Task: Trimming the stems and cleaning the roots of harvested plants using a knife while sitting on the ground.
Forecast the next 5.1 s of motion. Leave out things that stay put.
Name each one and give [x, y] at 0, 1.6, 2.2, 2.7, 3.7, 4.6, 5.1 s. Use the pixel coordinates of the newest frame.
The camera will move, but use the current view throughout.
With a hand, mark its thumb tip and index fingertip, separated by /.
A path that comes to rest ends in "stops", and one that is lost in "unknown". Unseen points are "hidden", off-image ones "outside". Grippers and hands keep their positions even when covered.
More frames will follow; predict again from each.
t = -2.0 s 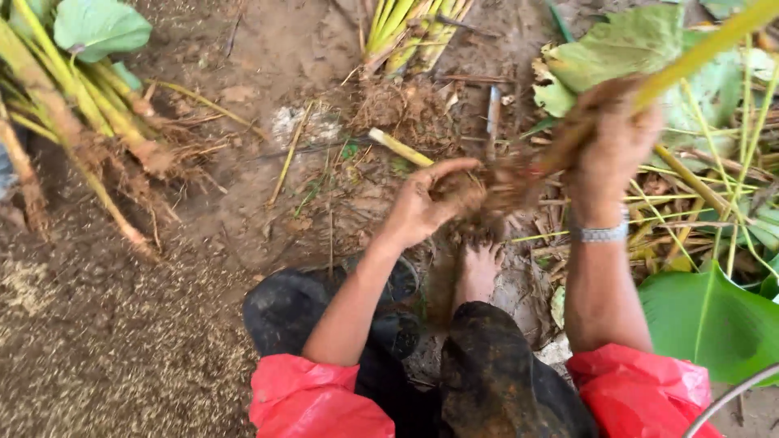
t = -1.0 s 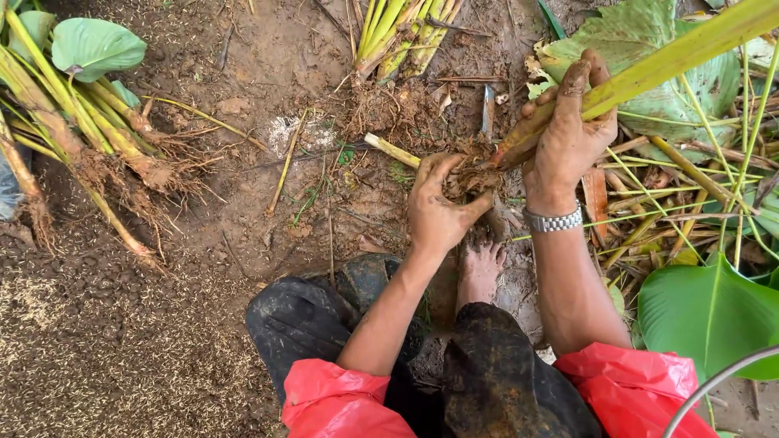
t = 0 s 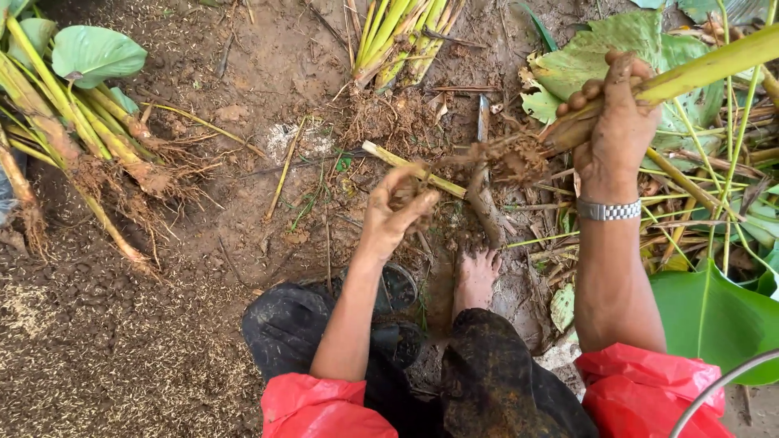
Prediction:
thick yellow-green plant stalk with muddy roots: [651, 91] [643, 88] [597, 99] [593, 111] [614, 138] outside outside
left hand: [435, 201]/[428, 181] [455, 232]/[451, 233] [490, 201]/[483, 188] [436, 187]/[438, 193] [271, 200]/[275, 192] [329, 180]/[304, 174] [357, 192]/[346, 169]
right hand: [621, 56]/[612, 60] [590, 79]/[588, 75] [521, 113]/[518, 105] [518, 122]/[510, 110] [576, 103]/[567, 91] [244, 269]/[191, 195] [525, 122]/[528, 110]

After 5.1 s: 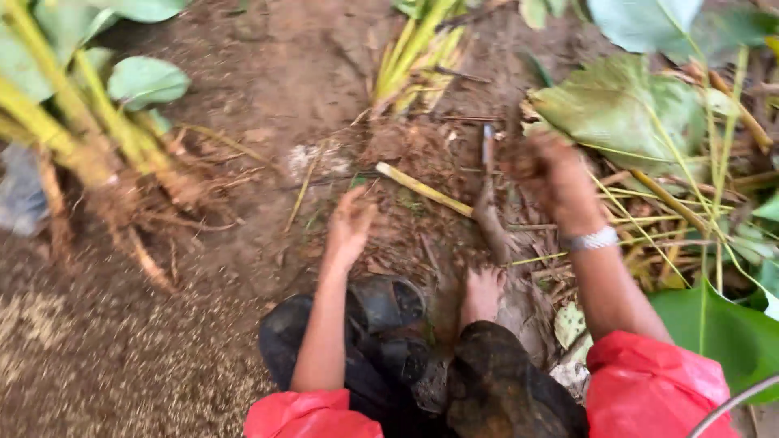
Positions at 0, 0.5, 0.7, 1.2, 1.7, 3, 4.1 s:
plant with several slender green stems: [402, 58] [402, 58] [402, 58] [439, 13] outside [385, 172] [396, 179]
knife with muddy curved handle: [486, 195] [486, 195] [486, 195] [486, 195] [494, 188] [457, 246] [468, 223]
left hand: [378, 212]/[367, 191] [403, 172]/[378, 106] [405, 113]/[375, 89] [421, 81]/[407, 82] [297, 87]/[280, 92] [408, 236]/[390, 227] [391, 235]/[379, 219]
right hand: [532, 152]/[534, 141] [669, 229]/[702, 223] [546, 239]/[558, 223] [476, 234]/[499, 207] [475, 238]/[498, 207] [476, 299]/[483, 279] [455, 275]/[486, 236]

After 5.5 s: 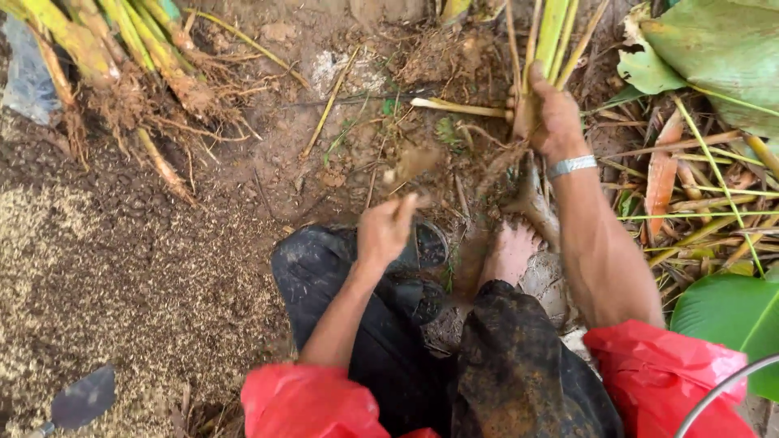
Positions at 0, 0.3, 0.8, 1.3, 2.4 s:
plant with several slender green stems: [548, 55] [511, 86] [538, 76] [498, 89] [508, 93]
left hand: [411, 199]/[418, 208] [435, 124]/[442, 135] [435, 160]/[441, 179] [514, 111]/[505, 128] [508, 127]/[505, 142]
right hand: [531, 75]/[519, 75] [502, 112]/[507, 117] [520, 101]/[520, 103] [508, 123]/[492, 152] [520, 136]/[518, 135]

